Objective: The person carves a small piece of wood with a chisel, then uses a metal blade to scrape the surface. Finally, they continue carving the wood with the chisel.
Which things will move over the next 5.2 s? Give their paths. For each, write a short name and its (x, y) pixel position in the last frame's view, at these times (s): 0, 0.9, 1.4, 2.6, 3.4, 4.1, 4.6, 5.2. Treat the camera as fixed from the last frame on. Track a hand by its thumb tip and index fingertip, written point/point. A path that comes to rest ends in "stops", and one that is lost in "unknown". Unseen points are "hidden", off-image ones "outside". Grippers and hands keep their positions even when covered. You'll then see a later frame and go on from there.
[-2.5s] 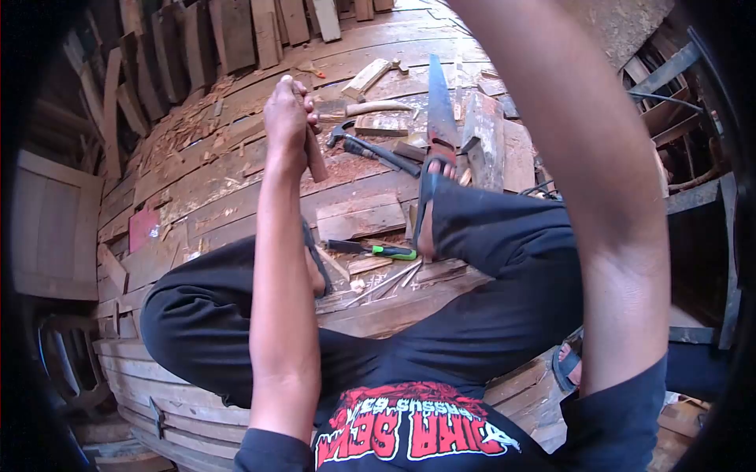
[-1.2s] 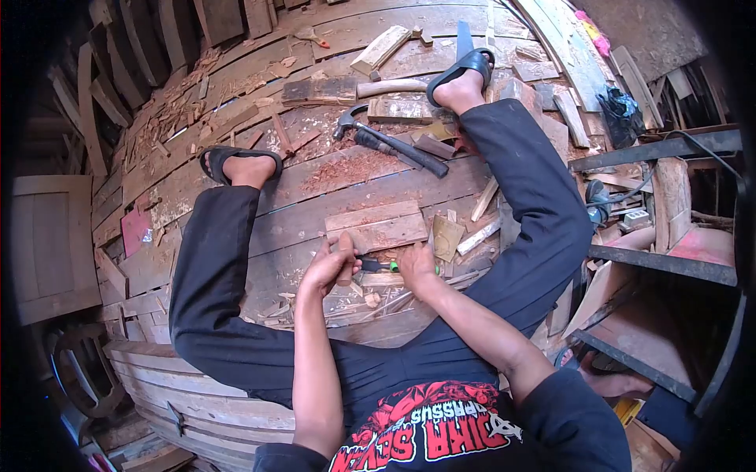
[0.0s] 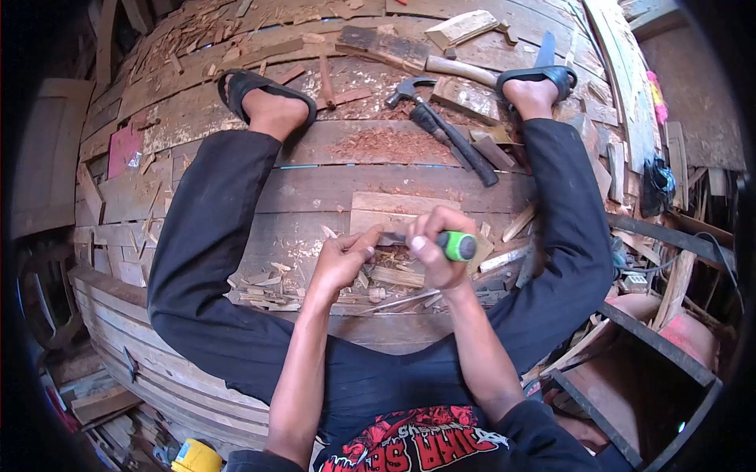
chisel with green and black handle: (435, 242) (421, 252) (413, 234) (424, 233) (417, 236) (428, 230) (437, 231) (430, 233)
left hand: (374, 248)/(377, 237) (373, 244)/(373, 247) (373, 253)/(372, 242) (368, 261)/(374, 240) (371, 259)/(377, 236) (375, 256)/(375, 238) (377, 256)/(371, 250) (378, 253)/(370, 254)
right hand: (408, 241)/(427, 248) (398, 253)/(423, 257) (396, 231)/(418, 235) (412, 226)/(430, 234) (400, 233)/(420, 241) (403, 226)/(421, 234) (414, 222)/(433, 231) (407, 227)/(429, 233)

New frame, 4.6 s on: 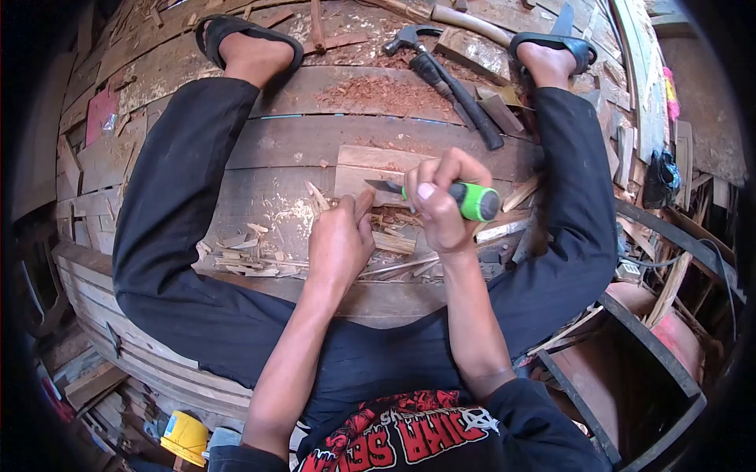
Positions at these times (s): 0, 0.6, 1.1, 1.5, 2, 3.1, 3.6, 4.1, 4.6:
chisel with green and black handle: (442, 196) (433, 198) (443, 214) (431, 206) (427, 193) (488, 213) (478, 199) (480, 211) (584, 284)
small reddish-brown wooden stick: (363, 205) (364, 208) (365, 207) (366, 208) (369, 206) (339, 241) (343, 228) (379, 249) (374, 235)
left hand: (364, 220)/(356, 213) (365, 217)/(356, 217) (364, 220)/(364, 209) (367, 218)/(363, 208) (368, 218)/(362, 213) (341, 191)/(351, 205) (341, 177)/(349, 179) (385, 221)/(399, 217) (376, 212)/(389, 230)
right hand: (413, 183)/(436, 196) (404, 188)/(431, 197) (409, 212)/(437, 221) (402, 198)/(429, 210) (396, 188)/(416, 198) (488, 201)/(500, 192) (474, 186)/(485, 182) (461, 195)/(477, 194) (570, 295)/(567, 286)

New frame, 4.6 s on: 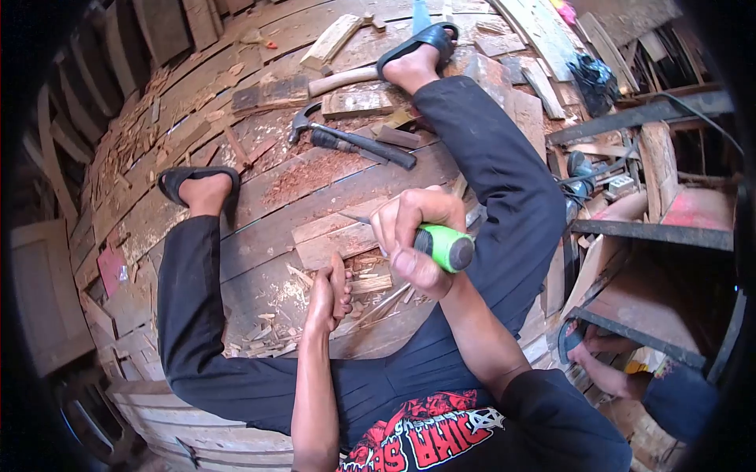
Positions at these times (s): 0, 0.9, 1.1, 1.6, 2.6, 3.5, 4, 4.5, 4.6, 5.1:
chisel with green and black handle: (416, 237) (338, 248) (348, 236) (339, 239) (323, 254) stops
small reddish-brown wooden stick: (338, 283) (337, 267) (338, 271) (336, 270) (332, 264) stops
left hand: (331, 265)/(348, 274) (329, 258)/(346, 269) (329, 262)/(344, 271) (329, 261)/(345, 273) (326, 256)/(346, 270) (329, 258)/(334, 262) (338, 265)/(336, 263) (337, 265)/(337, 268) (337, 265)/(338, 268) (338, 262)/(342, 273)
right hand: (385, 252)/(410, 246) (320, 253)/(337, 251) (323, 246)/(340, 245) (320, 247)/(340, 246) (314, 254)/(334, 249) (313, 252)/(332, 246) (317, 256)/(336, 250) (316, 251)/(335, 246) (317, 252)/(336, 245) (316, 257)/(334, 251)

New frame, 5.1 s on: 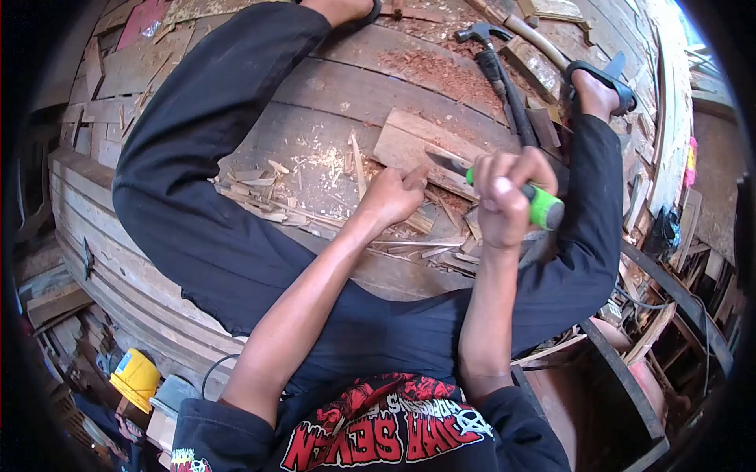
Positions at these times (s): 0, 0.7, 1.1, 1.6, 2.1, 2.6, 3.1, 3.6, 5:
chisel with green and black handle: (501, 186) (487, 187) (506, 190) (499, 178) (498, 185) (487, 188) (493, 182) (530, 188) (529, 193)
left hand: (422, 178)/(409, 190) (425, 171)/(410, 198) (425, 174)/(411, 197) (425, 176)/(412, 189) (426, 185)/(421, 181) (428, 178)/(418, 199) (426, 177)/(416, 197) (425, 174)/(421, 199) (424, 176)/(423, 204)
right hand: (490, 177)/(502, 188) (480, 178)/(499, 191) (485, 176)/(501, 192) (487, 167)/(501, 179) (485, 172)/(502, 187) (468, 174)/(485, 189) (486, 166)/(500, 181) (505, 168)/(517, 185) (508, 172)/(518, 192)

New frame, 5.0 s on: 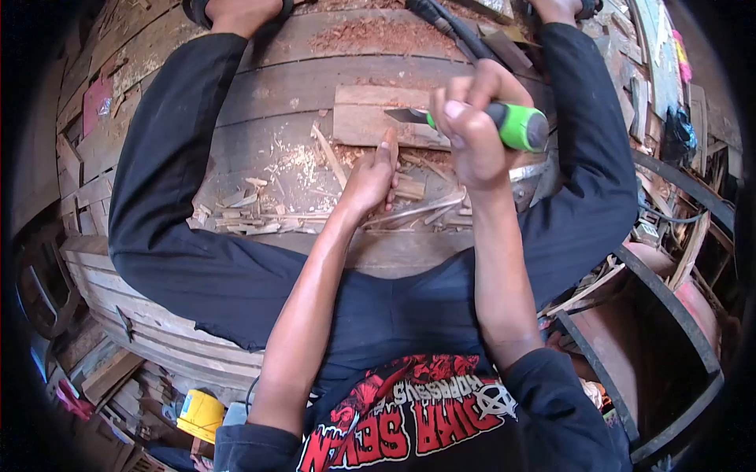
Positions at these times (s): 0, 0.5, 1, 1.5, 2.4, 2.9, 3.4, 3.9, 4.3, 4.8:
chisel with green and black handle: (477, 122) (471, 116) (438, 122) (431, 124) (439, 122) (432, 126) (418, 133) (433, 131) (431, 122) (428, 125)
left hand: (386, 142)/(396, 171) (387, 143)/(395, 173) (391, 138)/(393, 168) (390, 140)/(390, 167) (395, 150)/(381, 161) (395, 156)/(379, 163) (394, 155)/(378, 162) (395, 154)/(376, 162) (394, 152)/(376, 155) (395, 156)/(378, 163)
right hand: (440, 106)/(465, 124) (434, 107)/(458, 124) (408, 116)/(433, 130) (414, 114)/(438, 127) (413, 115)/(441, 126) (406, 123)/(435, 132) (406, 125)/(433, 133) (411, 122)/(442, 132) (404, 117)/(430, 124) (409, 118)/(436, 125)

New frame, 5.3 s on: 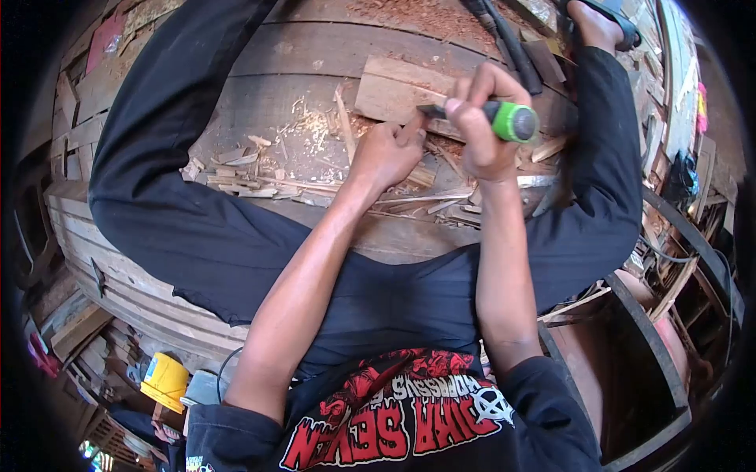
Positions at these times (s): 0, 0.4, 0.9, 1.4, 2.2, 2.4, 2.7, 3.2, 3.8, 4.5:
chisel with green and black handle: (482, 117) (502, 116) (546, 121) (537, 130) (516, 109) (505, 118) (519, 123) (541, 129) (538, 132) (496, 116)
left hand: (420, 136)/(403, 149) (420, 135)/(401, 139) (418, 146)/(394, 136) (423, 133)/(414, 141) (423, 128)/(419, 133) (424, 128)/(419, 137) (424, 122)/(425, 127) (409, 121)/(421, 126) stops
right hand: (464, 100)/(486, 117) (482, 95)/(504, 116) (544, 99)/(555, 121) (509, 109)/(530, 126) (501, 87)/(520, 112) (506, 99)/(522, 122) (501, 98)/(519, 120) (521, 102)/(540, 129) (504, 106)/(525, 131) (479, 94)/(503, 119)

